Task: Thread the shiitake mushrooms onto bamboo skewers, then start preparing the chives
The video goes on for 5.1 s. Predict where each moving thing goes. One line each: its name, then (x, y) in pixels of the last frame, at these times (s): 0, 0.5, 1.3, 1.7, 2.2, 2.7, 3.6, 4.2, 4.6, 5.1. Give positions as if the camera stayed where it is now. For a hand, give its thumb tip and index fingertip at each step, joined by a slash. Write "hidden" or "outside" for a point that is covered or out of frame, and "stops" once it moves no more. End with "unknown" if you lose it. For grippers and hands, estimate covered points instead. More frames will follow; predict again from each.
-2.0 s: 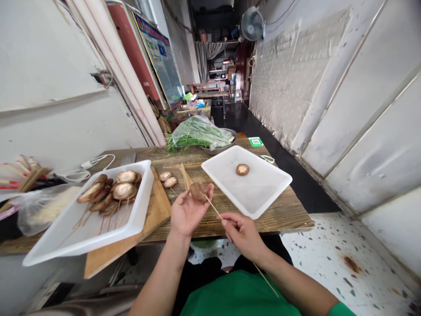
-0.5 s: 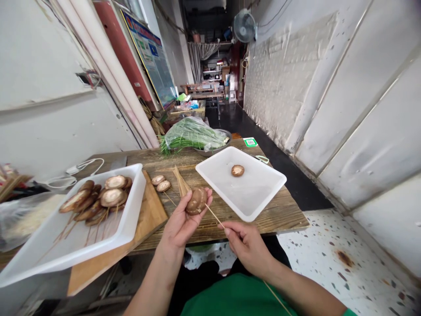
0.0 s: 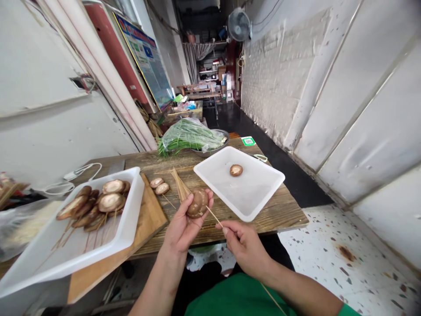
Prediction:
large shiitake mushroom: (197, 203) (201, 204) (202, 208) (199, 209) (207, 209) (193, 206) (166, 222) (169, 225) (181, 215) (187, 205)
bamboo skewer: (241, 253) (240, 253) (236, 250) (232, 244) (226, 227) (210, 222) (186, 227) (179, 230) (189, 218) (202, 211)
bamboo skewer: hidden hidden hidden hidden hidden hidden hidden hidden (203, 207) (229, 204)
left hand: (195, 198)/(201, 191) (199, 198)/(205, 192) (197, 200)/(204, 192) (197, 200)/(200, 194) (203, 199)/(211, 194) (186, 199)/(196, 194) (160, 218)/(166, 211) (164, 222)/(166, 218) (177, 212)/(178, 208) (183, 201)/(184, 197)
right hand: (224, 229)/(214, 230) (222, 226)/(212, 227) (216, 221)/(207, 227) (223, 236)/(209, 230) (219, 220)/(217, 229) (213, 234)/(210, 235) (205, 210)/(204, 214) unknown

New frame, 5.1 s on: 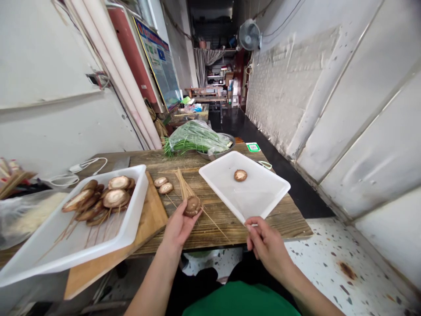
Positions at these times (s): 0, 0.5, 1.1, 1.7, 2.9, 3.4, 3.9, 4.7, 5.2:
large shiitake mushroom: (192, 206) (196, 205) (175, 214) (181, 212) (190, 209) (271, 188) (310, 207) (220, 240) (222, 238)
smaller shiitake mushroom: (241, 176) (241, 176) (241, 176) (241, 176) (241, 176) (241, 176) (228, 184) (195, 204) (198, 203)
bamboo skewer: (206, 213) (208, 214) (188, 221) (186, 224) (201, 217) (280, 204) (318, 215) (227, 238) (231, 238)
bamboo skewer: (236, 209) (226, 184) (245, 215) (213, 242) (209, 209) hidden hidden hidden hidden
left hand: (188, 201)/(190, 198) (194, 204)/(194, 198) (173, 212)/(173, 205) (167, 210)/(177, 205) (185, 206)/(189, 198) (250, 175)/(254, 174) unknown
right hand: (248, 227)/(244, 229) (245, 212)/(238, 204) (234, 266)/(212, 264) (214, 295)/(204, 298) (216, 221)/(213, 215) (283, 210)/(274, 211) (320, 226)/(312, 227) (242, 250)/(237, 262) (243, 249)/(239, 261)

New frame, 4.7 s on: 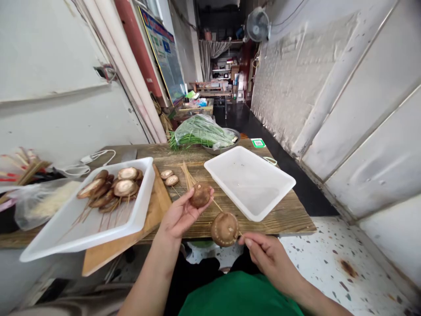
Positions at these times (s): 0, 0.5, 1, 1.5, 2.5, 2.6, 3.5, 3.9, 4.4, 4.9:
large shiitake mushroom: (225, 229) (227, 227) (230, 229) (231, 230) (233, 228) (233, 228) (235, 226) (235, 225) (233, 223) (229, 219)
smaller shiitake mushroom: (201, 195) (204, 194) (203, 191) (208, 192) (210, 193) (211, 194) (215, 196) stops
bamboo skewer: (232, 227) (236, 227) (239, 227) (241, 228) (241, 226) (241, 226) (243, 225) (243, 224) (242, 223) (238, 221)
left hand: (195, 190)/(203, 183) (199, 191)/(207, 185) (202, 185)/(208, 184) (206, 187)/(212, 184) (209, 187)/(213, 186) (210, 188)/(214, 186) (216, 190)/(220, 187) stops
right hand: (246, 239)/(241, 250) (247, 237)/(243, 249) (252, 239)/(245, 247) (253, 240)/(246, 249) (255, 239)/(247, 247) (254, 239)/(247, 247) (256, 237)/(249, 246) (255, 235)/(249, 245) (252, 235)/(248, 245) (247, 230)/(243, 240)

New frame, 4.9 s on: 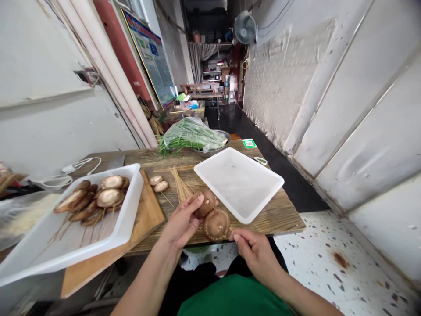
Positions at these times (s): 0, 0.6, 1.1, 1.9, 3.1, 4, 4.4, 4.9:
large shiitake mushroom: (216, 225) (210, 217) (212, 225) (207, 229) (207, 228) (210, 246) (209, 243) (172, 233)
smaller shiitake mushroom: (205, 204) (199, 193) (202, 196) (195, 206) (194, 197) (192, 211) (195, 216) (155, 215)
bamboo skewer: (226, 226) (220, 223) (221, 228) (216, 236) (219, 238) (215, 249) (216, 248) (187, 234)
left hand: (205, 197)/(209, 193) (211, 205)/(216, 200) (199, 202)/(212, 201) (183, 202)/(196, 193) (203, 213)/(213, 210) (195, 207)/(199, 200) (196, 209)/(202, 203) (158, 219)/(169, 209)
right hand: (235, 236)/(231, 245) (225, 233)/(218, 237) (226, 238)/(222, 247) (222, 240)/(218, 249) (225, 252)/(221, 262) (223, 260)/(223, 276) (222, 255)/(222, 272) (204, 226)/(202, 240)

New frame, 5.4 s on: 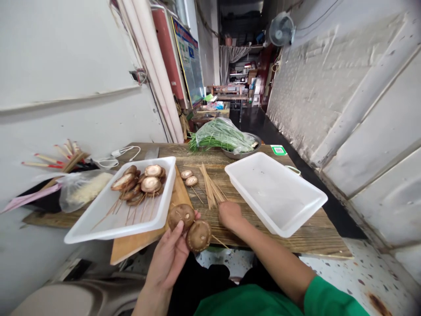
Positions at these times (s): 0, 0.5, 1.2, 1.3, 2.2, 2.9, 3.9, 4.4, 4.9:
large shiitake mushroom: (199, 235) (207, 227) (212, 213) (213, 213) (200, 209) (190, 206) (215, 209) (216, 209) (222, 213)
smaller shiitake mushroom: (181, 218) (193, 212) (196, 203) (196, 203) (183, 202) (166, 200) (195, 196) (197, 197) (204, 198)
bamboo skewer: (205, 231) (223, 231) (212, 239) (213, 242) hidden hidden (229, 209) (231, 211) (237, 214)
bamboo skewer: (217, 195) (243, 231) (252, 270) (250, 271) hidden (267, 227) (237, 240) stops
left hand: (185, 222)/(189, 210) (197, 213)/(202, 208) (198, 203)/(201, 198) (198, 202)/(201, 197) (184, 201)/(190, 195) (174, 203)/(177, 193) (210, 202)/(206, 191) (210, 201)/(208, 193) (219, 204)/(216, 194)
right hand: (217, 212)/(220, 210) (258, 236)/(250, 231) (257, 275)/(252, 281) (255, 277)/(252, 287) unknown

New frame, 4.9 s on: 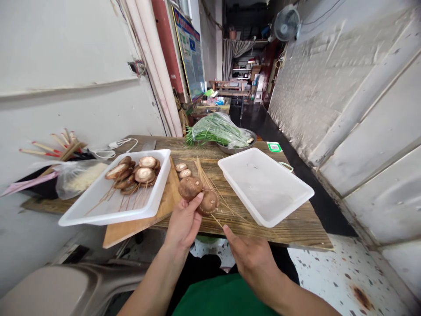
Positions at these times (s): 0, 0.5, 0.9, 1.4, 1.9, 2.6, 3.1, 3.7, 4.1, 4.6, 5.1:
large shiitake mushroom: (207, 202) (213, 206) (211, 204) (207, 216) (207, 224) (201, 218) (208, 224) (205, 228) (208, 230) (212, 229) (217, 228)
smaller shiitake mushroom: (190, 188) (197, 190) (198, 183) (189, 196) (189, 201) (181, 197) (189, 203) (189, 208) (193, 209) (196, 210) (200, 209)
bamboo skewer: (222, 204) (226, 205) (223, 204) (223, 219) (223, 228) (219, 222) (227, 228) (221, 230) (222, 230) (226, 231) (231, 230)
bamboo skewer: (222, 226) (221, 227) (220, 229) (219, 240) (216, 245) (218, 243) (224, 247) (219, 245) (222, 246) (223, 248) (225, 247)
left hand: (204, 193)/(203, 185) (210, 198)/(210, 191) (201, 193)/(208, 187) (209, 211)/(212, 201) (207, 220)/(214, 207) (200, 212)/(207, 201) (198, 219)/(211, 207) (184, 199)/(188, 194) (189, 198)/(194, 195) (194, 201)/(199, 197) (198, 200)/(203, 194)
right hand: (237, 242)/(223, 227) (237, 244)/(223, 228) (228, 239)/(219, 235) (229, 255)/(221, 244) (223, 258)/(216, 248) (231, 260)/(220, 250) (237, 266)/(223, 253) (233, 264)/(216, 250) (239, 264)/(222, 250) (236, 265)/(223, 251) (235, 259)/(223, 248)

